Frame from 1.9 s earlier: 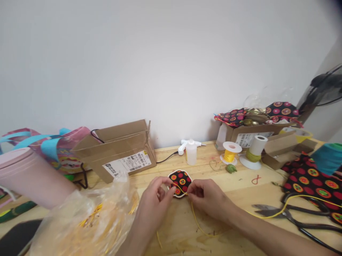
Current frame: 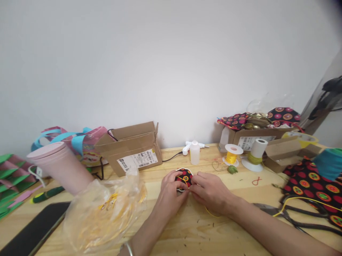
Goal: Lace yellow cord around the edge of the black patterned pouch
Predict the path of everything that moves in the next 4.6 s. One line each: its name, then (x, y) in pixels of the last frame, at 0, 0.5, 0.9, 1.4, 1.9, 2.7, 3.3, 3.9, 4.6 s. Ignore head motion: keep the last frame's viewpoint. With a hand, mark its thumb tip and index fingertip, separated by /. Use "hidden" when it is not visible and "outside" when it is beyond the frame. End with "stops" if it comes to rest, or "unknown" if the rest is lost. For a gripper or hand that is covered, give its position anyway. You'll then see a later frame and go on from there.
yellow cord: (189, 188) (189, 189) (190, 189) (189, 188) (191, 188) (193, 189) (195, 191) (194, 192) (194, 194)
left hand: (187, 189)/(190, 191) (186, 189)/(190, 192) (187, 189)/(191, 190) (186, 188)/(191, 189) (188, 188)/(192, 189) (192, 191)/(196, 191) (180, 188)/(183, 186) (190, 195)/(195, 191) (182, 189)/(185, 194)
right hand: (193, 189)/(191, 191) (192, 188)/(193, 191) (193, 187)/(193, 190) (193, 187)/(191, 190) (193, 187)/(191, 188) (195, 189)/(194, 192) (203, 190)/(200, 193) (202, 192)/(198, 195) (203, 194)/(200, 197)

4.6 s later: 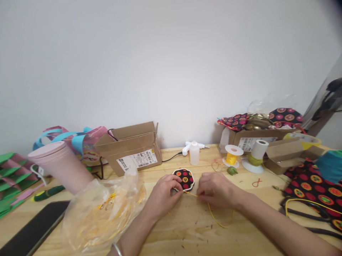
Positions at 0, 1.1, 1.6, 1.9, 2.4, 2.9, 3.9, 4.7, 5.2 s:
black patterned pouch: (183, 180) (181, 187) (182, 197) (181, 197) (181, 195) (186, 186) (187, 183) (186, 174) (188, 175)
yellow cord: (192, 195) (188, 201) (186, 211) (186, 213) (187, 213) (189, 202) (188, 200) (190, 183) (194, 182)
left hand: (181, 190)/(184, 195) (180, 213)/(185, 206) unknown
right hand: (202, 195)/(199, 199) (196, 198)/(194, 201) (193, 202)/(193, 206) (192, 203)/(193, 206) (196, 212)/(196, 215) (193, 200)/(193, 205) (192, 201)/(191, 208) (187, 205)/(181, 204) (184, 197)/(185, 204)

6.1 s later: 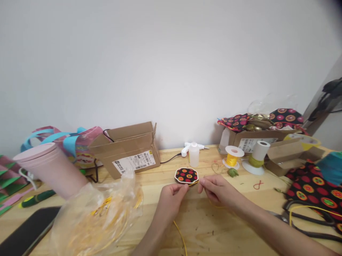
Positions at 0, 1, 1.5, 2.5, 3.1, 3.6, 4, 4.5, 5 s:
yellow cord: (193, 183) (193, 182) (191, 186) (186, 197) (186, 197) (189, 192) (187, 194) (188, 199) (187, 193)
left hand: (191, 183)/(193, 191) (190, 187)/(191, 191) (187, 184)/(187, 189) (190, 184)/(189, 188) (189, 183)/(189, 187) (186, 185)/(186, 195) (185, 181)/(191, 199) (189, 190)/(190, 203) (189, 187)/(189, 195)
right hand: (199, 178)/(201, 193) (202, 173)/(200, 181) (198, 181)/(196, 192) (192, 207)/(200, 218) (193, 207)/(200, 219) (195, 189)/(196, 197) (192, 197)/(185, 204) (195, 196)/(186, 202) (194, 189)/(189, 190)

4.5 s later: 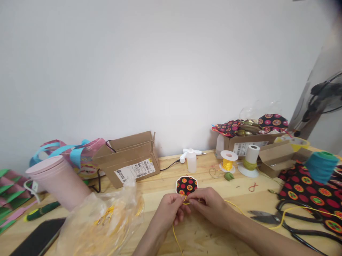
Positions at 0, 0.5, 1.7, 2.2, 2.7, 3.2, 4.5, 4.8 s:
black patterned pouch: (186, 186) (185, 184) (181, 182) (180, 183) (181, 185) stops
yellow cord: (186, 203) (185, 198) (180, 203) (173, 203) (175, 194) (178, 195) (183, 201) (186, 199)
left hand: (187, 194)/(189, 207) (187, 192)/(187, 199) (180, 199)/(178, 194) (176, 197)/(175, 196) (179, 193)/(176, 194) (181, 192)/(177, 196) (180, 193)/(175, 185) (179, 193)/(176, 185)
right hand: (192, 200)/(185, 207) (192, 194)/(188, 195) (189, 201)/(193, 211) (178, 198)/(174, 198) (180, 195)/(179, 197) (182, 194)/(180, 195) unknown

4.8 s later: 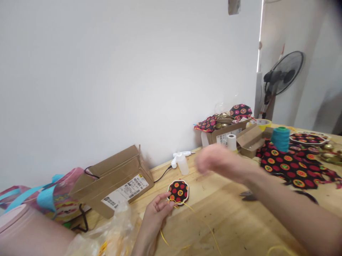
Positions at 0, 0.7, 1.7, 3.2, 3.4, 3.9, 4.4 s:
yellow cord: (185, 205) (177, 206) (181, 206) (180, 208) (181, 207) stops
left hand: (176, 201)/(172, 194) (175, 207)/(175, 217) (181, 205)/(183, 215) (182, 208)/(182, 217) (182, 207)/(183, 216) (181, 206)/(183, 213) (184, 206)/(187, 212)
right hand: (188, 163)/(188, 165) (188, 198)/(187, 201) (183, 205)/(181, 204) (185, 204)/(185, 208) (188, 204)/(187, 207) (183, 201)/(183, 204) (184, 195)/(185, 201)

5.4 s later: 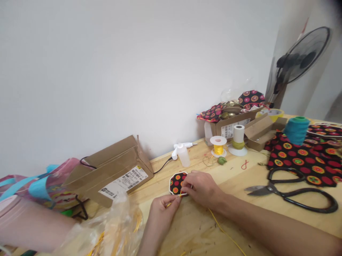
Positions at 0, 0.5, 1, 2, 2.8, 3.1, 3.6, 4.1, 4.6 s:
black patterned pouch: (179, 183) (181, 182) (181, 183) (180, 184) (180, 184) (180, 184) (181, 184) (181, 185) (181, 191)
yellow cord: (181, 196) (181, 193) (183, 196) (181, 206) (179, 201) (177, 198) (179, 198) (179, 200) (185, 206)
left hand: (183, 197)/(186, 200) (181, 196)/(184, 193) (184, 199)/(188, 200) (183, 195)/(182, 210) (182, 198)/(179, 195) (181, 197)/(179, 191) (182, 199)/(182, 191) (182, 200)/(184, 189) (185, 205)/(183, 199)
right hand: (185, 187)/(185, 189) (185, 186)/(186, 188) (181, 185)/(191, 198) (184, 198)/(180, 199) (186, 201)/(185, 203) (186, 198)/(182, 199) (187, 200)/(184, 202) (186, 201)/(184, 201) (207, 195)/(209, 196)

